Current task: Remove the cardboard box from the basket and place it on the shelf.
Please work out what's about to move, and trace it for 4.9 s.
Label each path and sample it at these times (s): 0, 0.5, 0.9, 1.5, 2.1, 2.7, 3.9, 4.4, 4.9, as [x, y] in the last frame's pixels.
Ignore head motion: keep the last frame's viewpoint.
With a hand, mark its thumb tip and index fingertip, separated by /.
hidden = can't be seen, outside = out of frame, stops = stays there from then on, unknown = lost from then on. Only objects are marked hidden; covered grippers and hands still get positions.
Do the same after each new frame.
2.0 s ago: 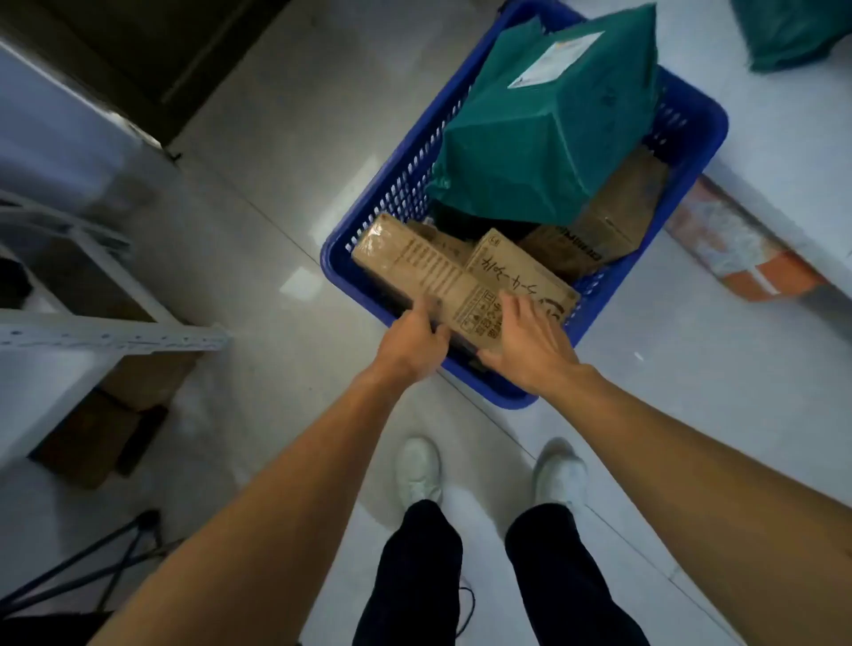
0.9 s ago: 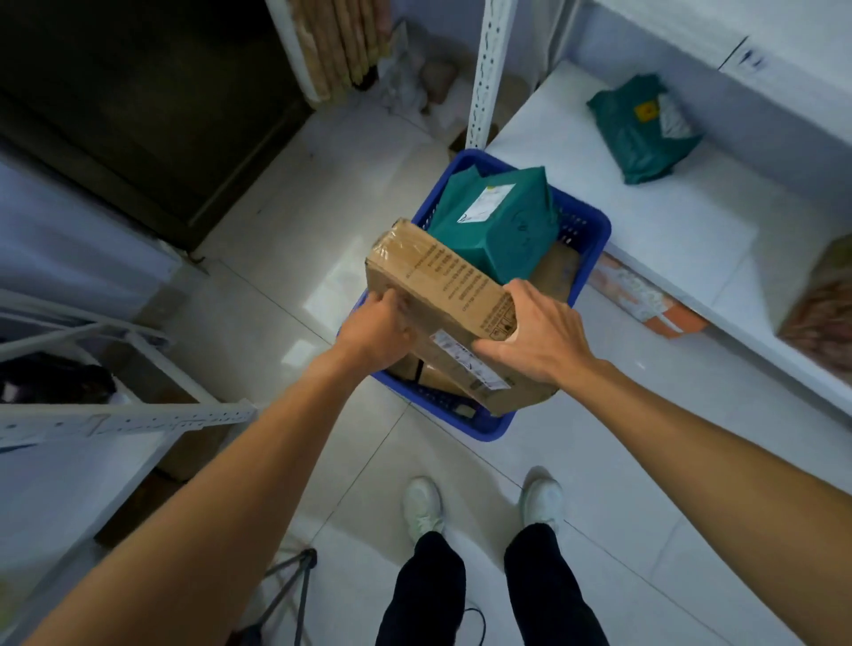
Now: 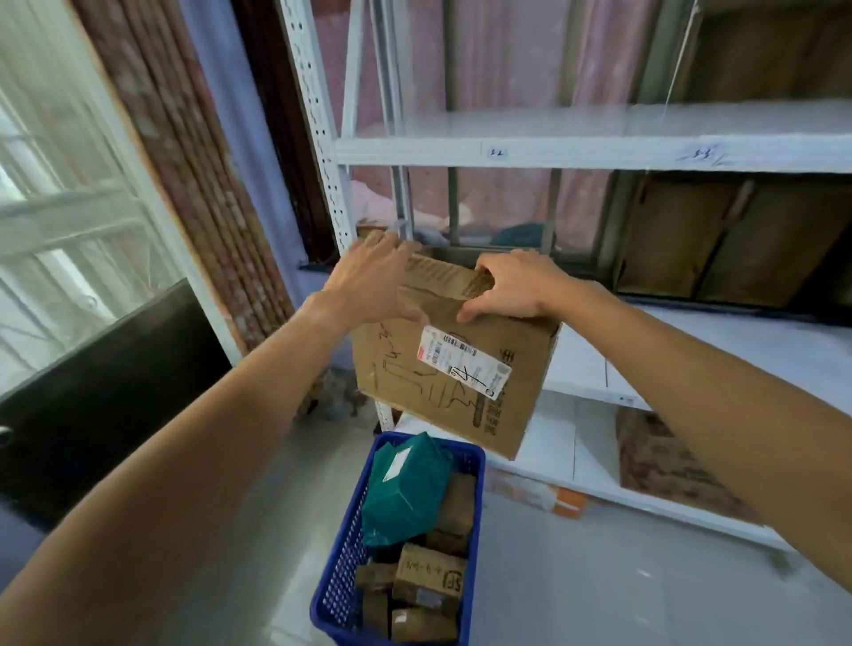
large flat cardboard box marked 4-3-3010: [453, 349] [722, 367] outside outside outside outside outside outside outside
left hand: [433, 323]/[418, 245] [749, 348]/[672, 252] outside outside [708, 349]/[611, 334] outside/[811, 304] outside outside outside
right hand: [452, 316]/[472, 284] [705, 317]/[685, 261] outside outside outside outside outside outside outside

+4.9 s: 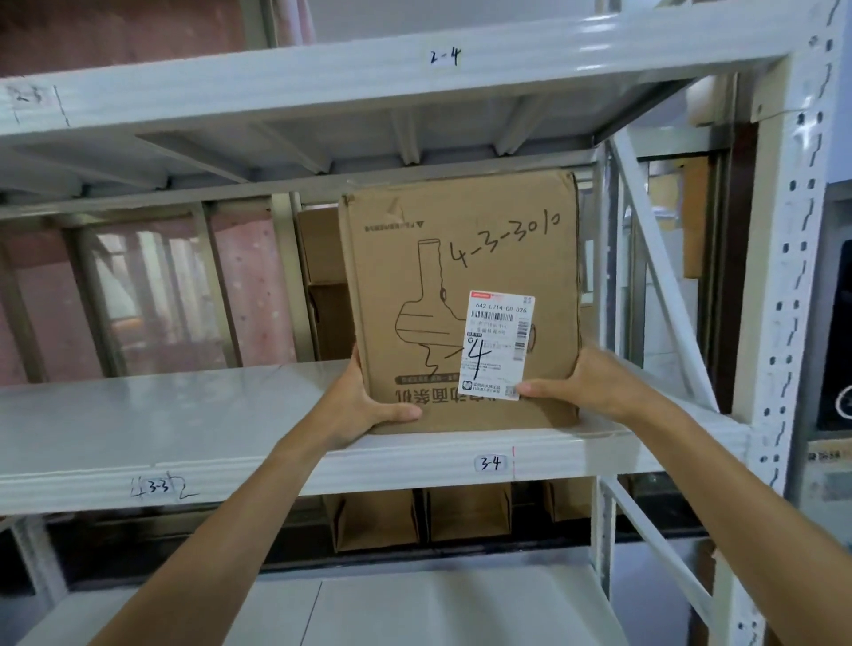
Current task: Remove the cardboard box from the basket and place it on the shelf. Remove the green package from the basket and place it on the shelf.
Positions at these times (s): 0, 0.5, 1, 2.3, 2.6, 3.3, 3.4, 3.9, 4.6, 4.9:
left hand: [424, 417]/[393, 345] [427, 391]/[391, 338] [420, 391]/[391, 358] [378, 395]/[366, 376] [281, 472]/[275, 440] outside outside outside outside outside
right hand: [517, 397]/[537, 337] [499, 377]/[518, 341] [503, 379]/[520, 351] [480, 383]/[490, 360] [403, 458]/[417, 424] outside outside outside outside outside

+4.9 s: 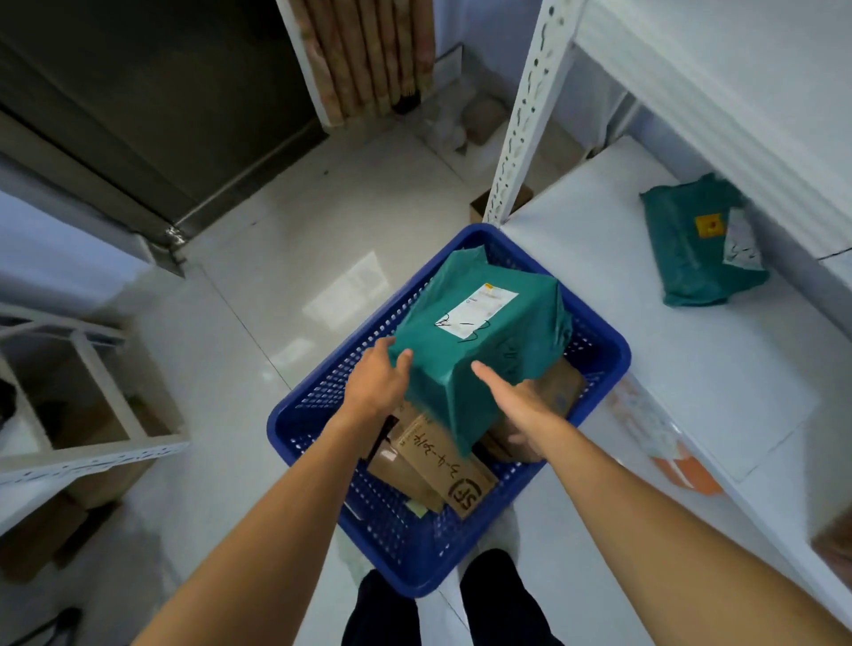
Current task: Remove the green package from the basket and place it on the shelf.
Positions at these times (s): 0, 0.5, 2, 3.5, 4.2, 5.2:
right hand: [472, 361]/[517, 382] [465, 343]/[483, 376] unknown

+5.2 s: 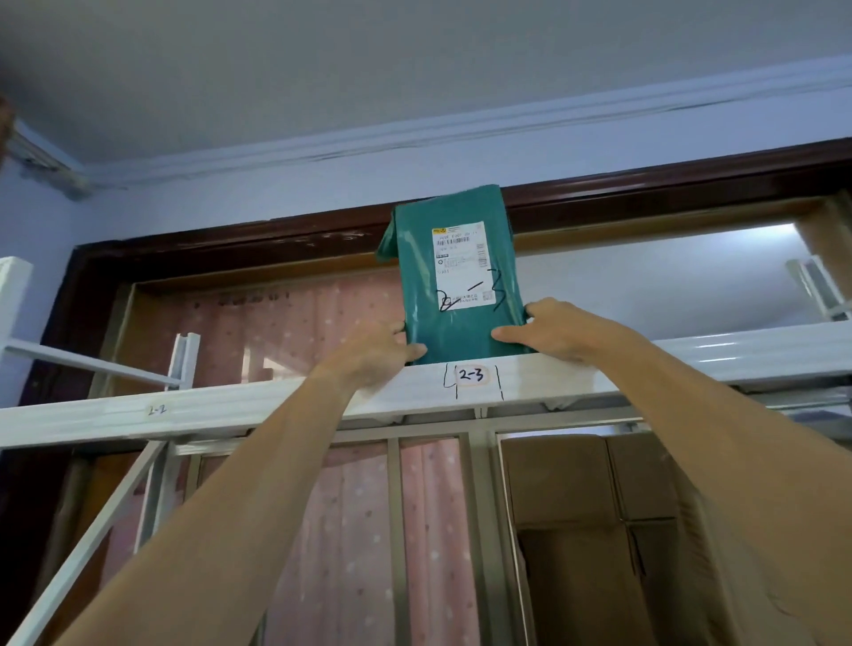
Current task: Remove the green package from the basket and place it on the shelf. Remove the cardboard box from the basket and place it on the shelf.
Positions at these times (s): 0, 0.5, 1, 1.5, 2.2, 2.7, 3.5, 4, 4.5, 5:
green package marked 2-3: [459, 276] [460, 293] stops
right hand: [492, 330]/[510, 329] [507, 360]/[529, 359] [510, 347]/[534, 347] [541, 284]/[538, 285] [201, 629]/[218, 557] unknown

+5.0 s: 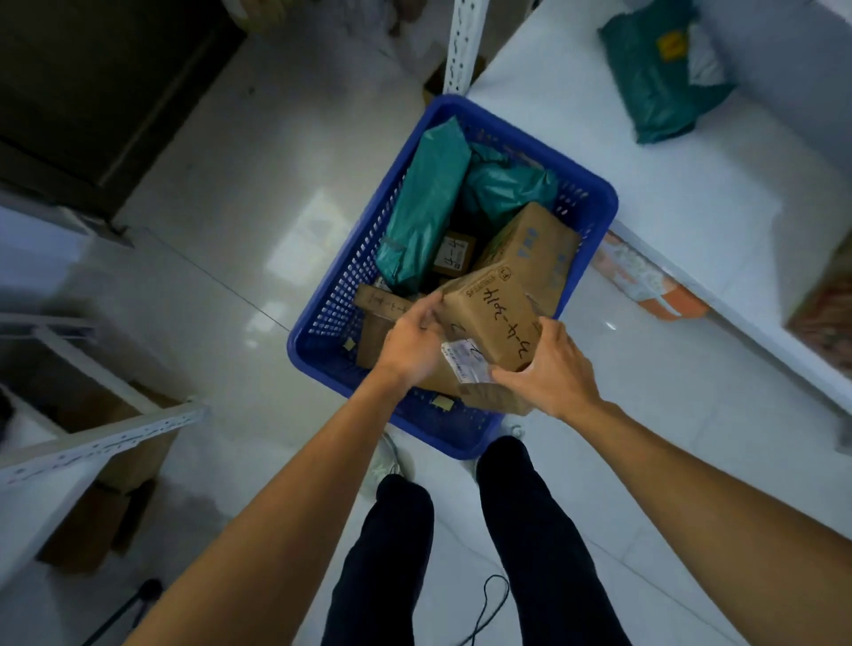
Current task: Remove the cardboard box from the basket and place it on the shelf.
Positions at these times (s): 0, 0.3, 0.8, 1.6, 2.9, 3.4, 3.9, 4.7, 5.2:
small cardboard box marked 2-2: [487, 336] [555, 354] hidden hidden hidden hidden hidden hidden hidden
left hand: [433, 325]/[446, 298] [491, 315]/[508, 263] unknown
right hand: [482, 369]/[537, 322] [574, 390]/[643, 351] unknown

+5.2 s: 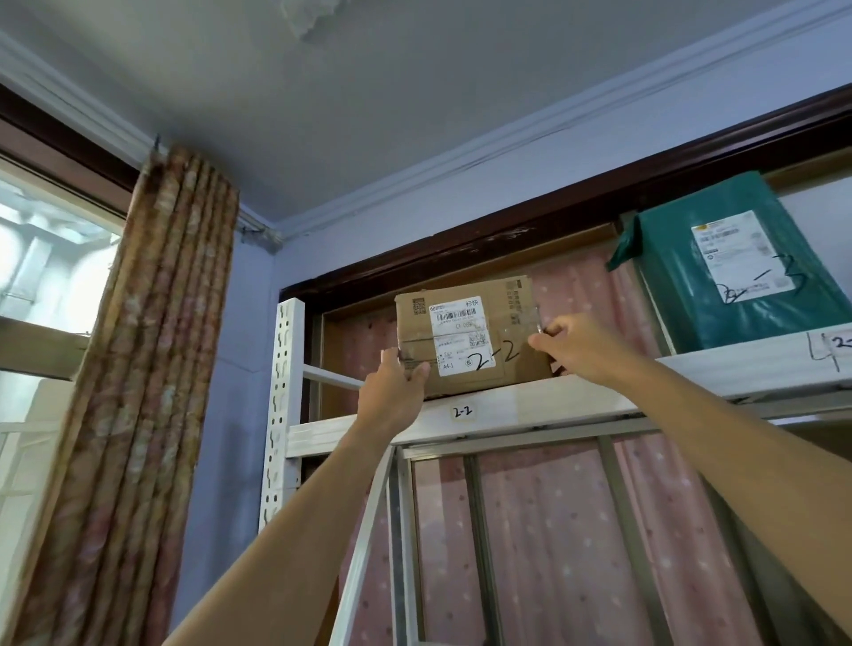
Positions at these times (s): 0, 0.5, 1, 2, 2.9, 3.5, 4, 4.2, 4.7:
small cardboard box marked 2-2: [471, 337] [465, 349] [456, 353] [457, 359] hidden hidden hidden hidden hidden
left hand: [425, 363]/[408, 357] [430, 370]/[418, 371] [437, 390]/[423, 386] [426, 385]/[408, 374] outside unknown
right hand: [528, 336]/[538, 351] [504, 354]/[519, 358] [507, 372]/[516, 373] [505, 306]/[521, 338] outside unknown

